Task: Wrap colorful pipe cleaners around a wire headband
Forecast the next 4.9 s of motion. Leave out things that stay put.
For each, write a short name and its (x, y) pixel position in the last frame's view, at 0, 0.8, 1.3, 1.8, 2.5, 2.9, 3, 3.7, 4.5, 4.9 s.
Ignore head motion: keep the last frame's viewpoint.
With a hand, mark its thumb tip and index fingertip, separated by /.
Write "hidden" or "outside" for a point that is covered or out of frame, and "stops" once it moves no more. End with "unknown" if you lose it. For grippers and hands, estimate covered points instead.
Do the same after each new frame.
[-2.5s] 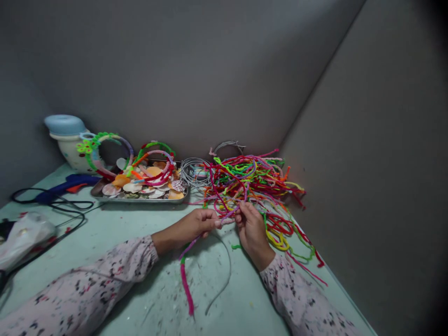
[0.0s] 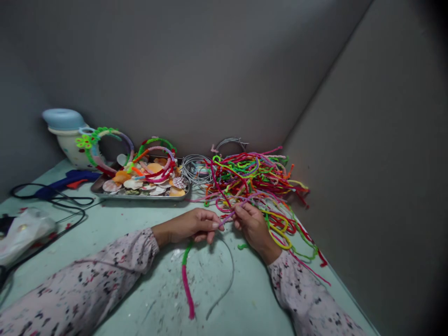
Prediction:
purple pipe cleaner: (242, 204) (239, 203) (222, 212) (215, 223) (212, 218) (210, 221) (210, 223) (209, 220) (214, 248) (218, 257)
left hand: (221, 226)/(222, 230) (224, 224)/(223, 229) (220, 220)/(221, 226) (221, 215)/(220, 219) (212, 197)/(213, 201) (210, 196)/(211, 199) (211, 198)/(211, 202) (218, 208)/(217, 214) (226, 237)/(219, 243) (222, 213)/(219, 221)
right hand: (237, 207)/(232, 209) (237, 203)/(235, 212) (221, 223)/(220, 241) (214, 230)/(212, 256) (214, 238)/(199, 260) (209, 245)/(216, 271) (207, 252)/(219, 275) (227, 209)/(220, 227) (225, 212)/(220, 216) (216, 223)/(211, 233)

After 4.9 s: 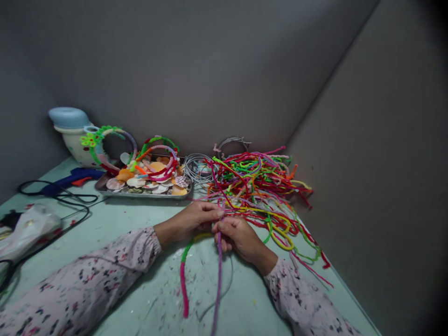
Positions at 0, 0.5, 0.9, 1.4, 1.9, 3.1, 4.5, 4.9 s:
purple pipe cleaner: (220, 257) (223, 262) (220, 264) (225, 264) (225, 265) (239, 259) (241, 261) (224, 266)
left hand: (224, 213)/(221, 221) (223, 213)/(217, 216) (219, 202)/(218, 204) (216, 201)/(215, 199) (215, 197)/(214, 198) (209, 191)/(209, 192) (214, 195)/(213, 198) (214, 195)/(213, 201)
right hand: (218, 222)/(213, 232) (213, 227)/(212, 237) (212, 231)/(210, 242) (215, 230)/(212, 245) (214, 230)/(212, 245) (224, 223)/(223, 235) (224, 227)/(222, 240) (210, 227)/(209, 241)

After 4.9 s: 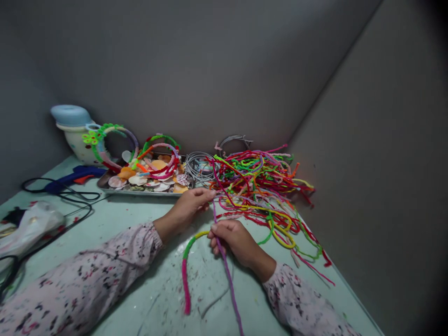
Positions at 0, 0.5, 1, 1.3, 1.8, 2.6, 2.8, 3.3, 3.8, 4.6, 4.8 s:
left hand: (216, 193)/(214, 199) (213, 194)/(214, 195) (214, 191)/(218, 192) (217, 195)/(217, 198) (216, 197)/(217, 198) (218, 198)/(216, 200) (218, 197)/(216, 199) (220, 198)/(220, 201) (224, 208)/(220, 210) (217, 201)/(215, 205) (217, 201)/(213, 205)
right hand: (211, 225)/(210, 238) (216, 225)/(214, 238) (219, 224)/(216, 235) (216, 224)/(212, 237) (215, 230)/(212, 245) (217, 221)/(209, 236) (219, 223)/(212, 237) (219, 225)/(212, 238) (219, 221)/(211, 233) (221, 215)/(212, 222) (219, 218)/(213, 226)

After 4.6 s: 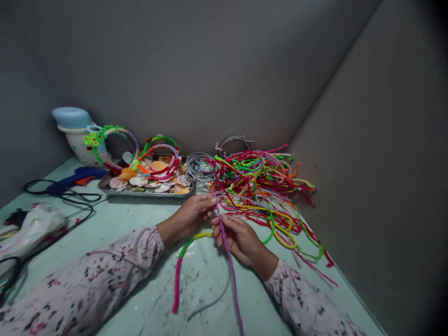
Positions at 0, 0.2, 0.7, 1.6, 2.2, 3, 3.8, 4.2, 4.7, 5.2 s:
purple pipe cleaner: (230, 261) (229, 261) (231, 257) (225, 250) (226, 250) (222, 255) (223, 260) (226, 259) (230, 259) (232, 262)
left hand: (218, 202)/(216, 206) (218, 201)/(214, 206) (220, 203)/(219, 209) (211, 192)/(209, 198) (210, 191)/(213, 194) (211, 194)/(206, 199) (210, 195)/(205, 197) (208, 195)/(208, 195) stops
right hand: (222, 216)/(213, 223) (220, 218)/(214, 227) (221, 217)/(215, 226) (218, 221)/(212, 230) (218, 221)/(214, 232) (211, 229)/(211, 241) (211, 233)/(212, 246) (216, 232)/(215, 245) (219, 230)/(218, 244) (221, 230)/(220, 243)

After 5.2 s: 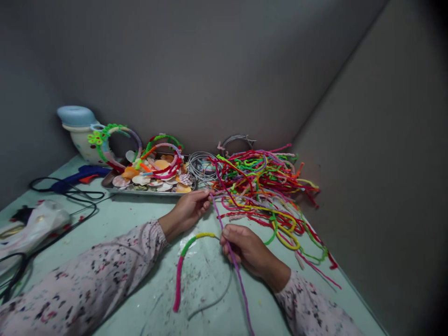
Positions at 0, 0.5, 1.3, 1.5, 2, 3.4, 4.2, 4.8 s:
purple pipe cleaner: (234, 261) (233, 263) (243, 213) (247, 210) (248, 211) (251, 207) (258, 203) (258, 202)
left hand: (210, 193)/(213, 194) (216, 196)/(214, 199) (234, 226)/(229, 233) (235, 225)/(229, 230) (232, 224)/(229, 229) (231, 221)/(228, 229) (232, 219)/(229, 225) (232, 219)/(224, 227)
right hand: (223, 229)/(222, 243) (218, 232)/(218, 244) (252, 202)/(250, 210) (254, 201)/(252, 209) (260, 201)/(255, 203) (238, 210)/(236, 217) (258, 201)/(254, 210) (240, 208)/(236, 216)

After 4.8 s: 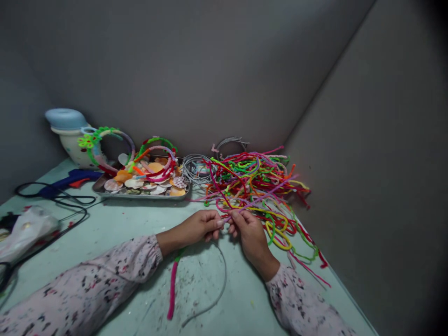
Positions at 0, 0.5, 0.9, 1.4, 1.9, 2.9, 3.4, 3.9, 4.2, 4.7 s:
purple pipe cleaner: (251, 204) (252, 204) (251, 205) (256, 204) (258, 206) (268, 204) (261, 203) (264, 203) (286, 207) (260, 203)
left hand: (225, 222)/(218, 229) (224, 219)/(218, 229) (222, 216)/(219, 230) (223, 219)/(216, 229) (221, 224)/(223, 228) (217, 224)/(218, 229) (221, 223)/(222, 228) (220, 227)/(219, 231) (219, 224)/(219, 228) (211, 238)/(212, 239)
right hand: (233, 210)/(229, 219) (230, 214)/(227, 216) (232, 211)/(231, 219) (235, 211)/(233, 220) (235, 210)/(235, 220) (235, 213)/(235, 220) (238, 210)/(237, 219) (235, 212)/(234, 220) (237, 213)/(236, 220) (239, 210)/(238, 215)

